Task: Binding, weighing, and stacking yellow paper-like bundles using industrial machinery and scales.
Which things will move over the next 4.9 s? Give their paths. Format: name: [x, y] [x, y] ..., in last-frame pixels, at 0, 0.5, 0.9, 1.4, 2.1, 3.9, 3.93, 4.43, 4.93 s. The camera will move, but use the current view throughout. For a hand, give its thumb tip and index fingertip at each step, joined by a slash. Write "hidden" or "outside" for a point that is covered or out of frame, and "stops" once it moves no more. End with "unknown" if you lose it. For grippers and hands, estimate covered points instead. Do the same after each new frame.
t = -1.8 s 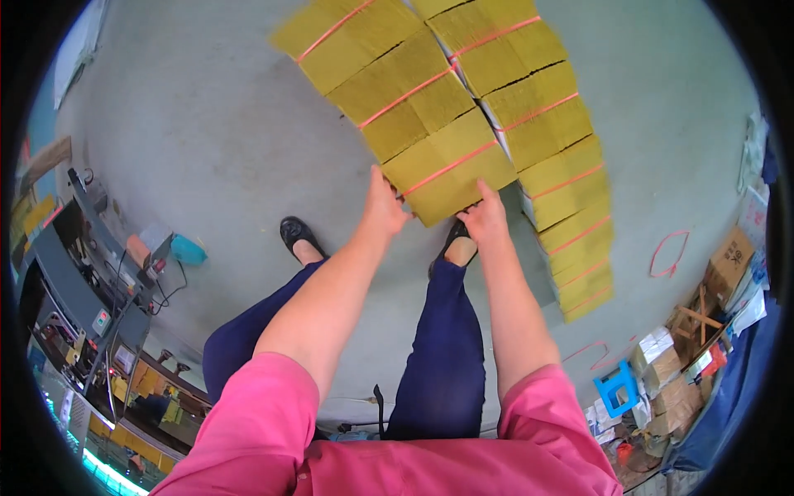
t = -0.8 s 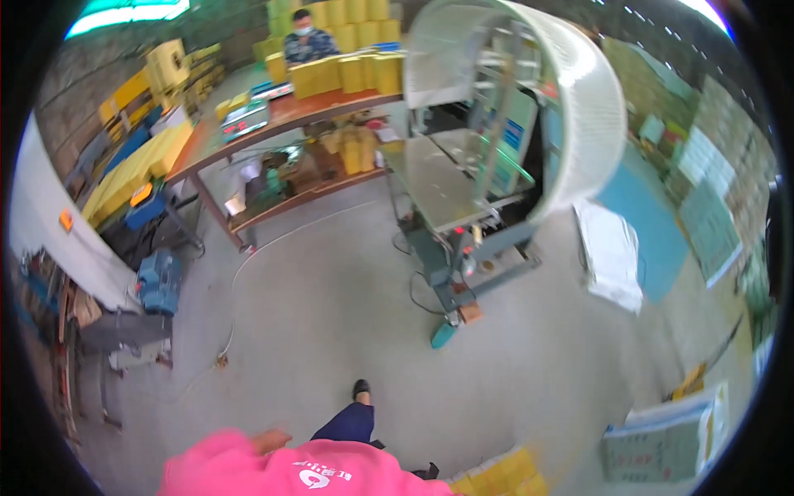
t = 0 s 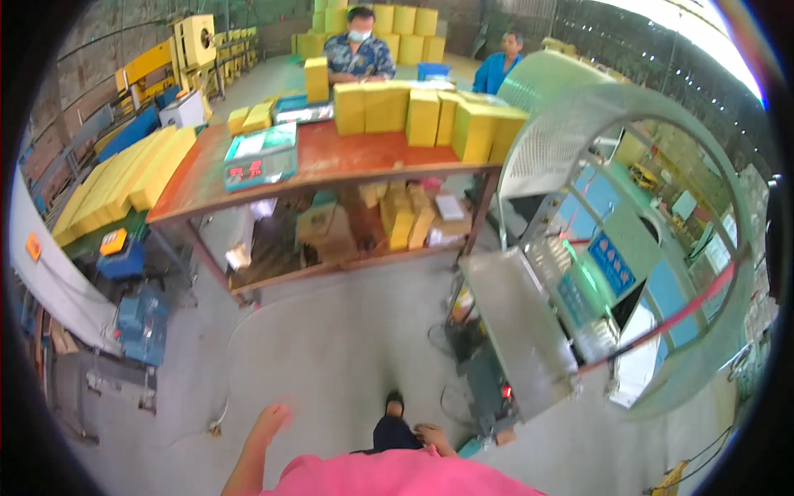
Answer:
left hand: [288, 406]/[293, 408] [253, 255]/[253, 259] [262, 155]/[246, 150] [258, 154]/[246, 152] [267, 154]/[252, 143] [256, 152]/[252, 147] [255, 152]/[253, 148] [263, 153]/[256, 138] [255, 150]/[255, 145]
right hand: [421, 426]/[417, 424] [394, 284]/[390, 288] [328, 235]/[323, 241] [319, 160]/[313, 164] [280, 139]/[276, 141] [267, 140]/[265, 141] [267, 140]/[265, 142] [277, 137]/[276, 135] [272, 134]/[269, 133]

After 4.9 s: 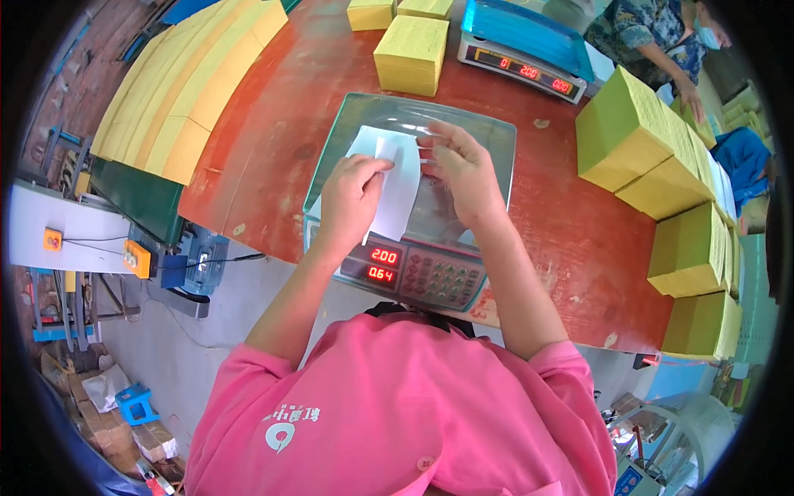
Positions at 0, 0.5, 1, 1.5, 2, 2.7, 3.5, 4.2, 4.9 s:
thick stack of yellow paper: [689, 254] [689, 254] [689, 254] [689, 254] [689, 254] [689, 254] [689, 254] [669, 290] [609, 309]
white paper sheet: [378, 180] [376, 186] [306, 170] [358, 158] [384, 189] [697, 229] [702, 233] [683, 299] [625, 287]
white paper sheet: [403, 192] [401, 178] [408, 166] [414, 174] [533, 230] [604, 314] [616, 323] [615, 346] [597, 373]
left hand: [382, 179]/[385, 162] [374, 175]/[367, 146] [280, 172]/[284, 149] [320, 153]/[346, 136] [343, 170]/[355, 152] [706, 191]/[700, 173] [704, 208]/[709, 195] [696, 286]/[702, 277] [641, 265]/[644, 247]
right hand: [438, 148]/[430, 126] [410, 168]/[411, 165] [443, 146]/[452, 162] [430, 141]/[443, 157] [568, 216]/[572, 222] [627, 301]/[624, 297] [636, 312]/[632, 308] [631, 348]/[630, 341] [623, 364]/[620, 351]

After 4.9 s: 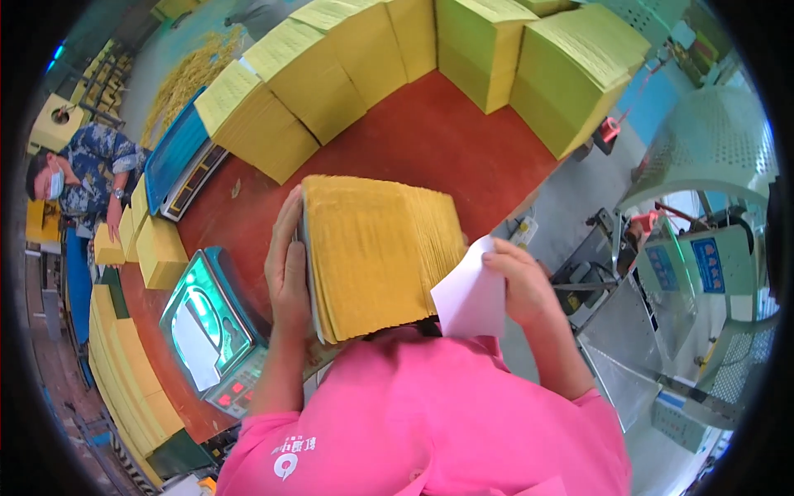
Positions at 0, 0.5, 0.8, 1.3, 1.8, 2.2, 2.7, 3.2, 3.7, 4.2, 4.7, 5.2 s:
thick stack of yellow paper: [378, 257] [381, 248] [377, 254] [381, 247] [384, 243] [381, 246] [379, 207] [374, 208] [548, 302] [629, 362] [636, 367] [630, 360]
white paper sheet: [308, 267] [300, 276] [297, 281] hidden hidden hidden hidden hidden hidden hidden hidden hidden
white paper sheet: [471, 294] [467, 216] [461, 227] [462, 225] [461, 214] hidden hidden hidden hidden hidden hidden hidden
left hand: [293, 236]/[305, 200] [301, 258]/[307, 237] [279, 262]/[306, 243] [289, 257]/[307, 240] [292, 257]/[307, 238] [294, 255]/[308, 240] [317, 268]/[309, 230] [351, 266]/[339, 242] [506, 344]/[506, 320] [612, 384]/[617, 372] [642, 381]/[649, 355] [649, 328]/[632, 336]
right hand: [488, 258]/[471, 250] [461, 192]/[444, 190] [450, 202]/[443, 185] [456, 194]/[439, 200] [454, 184]/[442, 180] [439, 195]/[436, 189] [457, 186]/[451, 172] [453, 187]/[441, 165] [601, 331]/[600, 310] [653, 392]/[658, 378] [660, 384]/[659, 372] [654, 381]/[649, 372]

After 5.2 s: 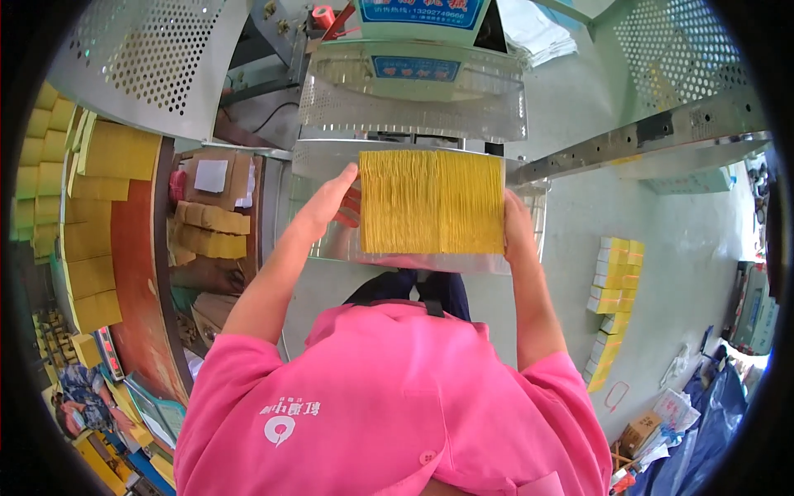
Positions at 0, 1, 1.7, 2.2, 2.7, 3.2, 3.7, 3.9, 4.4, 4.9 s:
thick stack of yellow paper: [433, 202] [456, 132] [451, 135] [461, 136] [464, 134] [450, 155] [448, 172] [457, 178] [447, 178] [445, 182]
left hand: [355, 168]/[371, 188] [402, 113]/[410, 105] [409, 129]/[406, 113] [424, 127]/[421, 116] [430, 128]/[423, 120] [405, 161]/[399, 152] [392, 143]/[401, 144] [396, 148]/[406, 154] [386, 132]/[401, 150] [360, 159]/[383, 145]
right hand: [502, 193]/[490, 188] [521, 137]/[509, 122] [515, 139]/[502, 123] [520, 145]/[505, 135] [516, 148]/[499, 139] [504, 173]/[497, 169] [512, 183]/[512, 178] [516, 198]/[518, 194] [507, 206]/[508, 202] [513, 215]/[510, 196]

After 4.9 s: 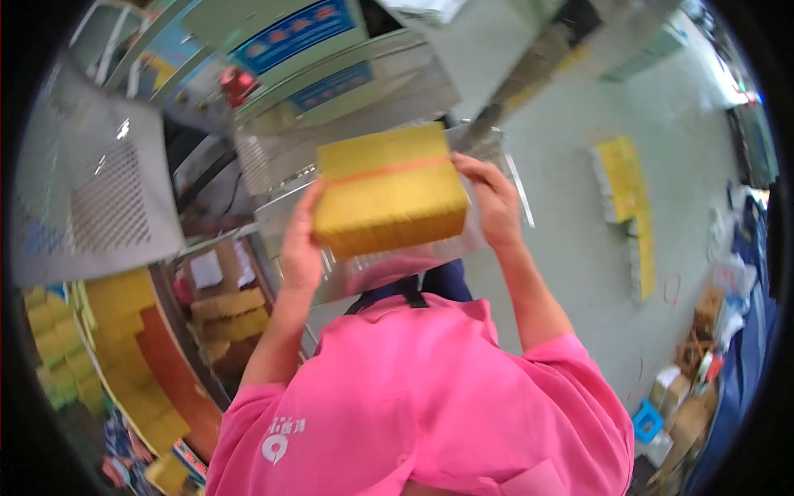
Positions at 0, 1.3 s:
left hand: [302, 211]/[318, 185] [315, 220]/[306, 182]
right hand: [473, 184]/[460, 168] [429, 166]/[423, 154]

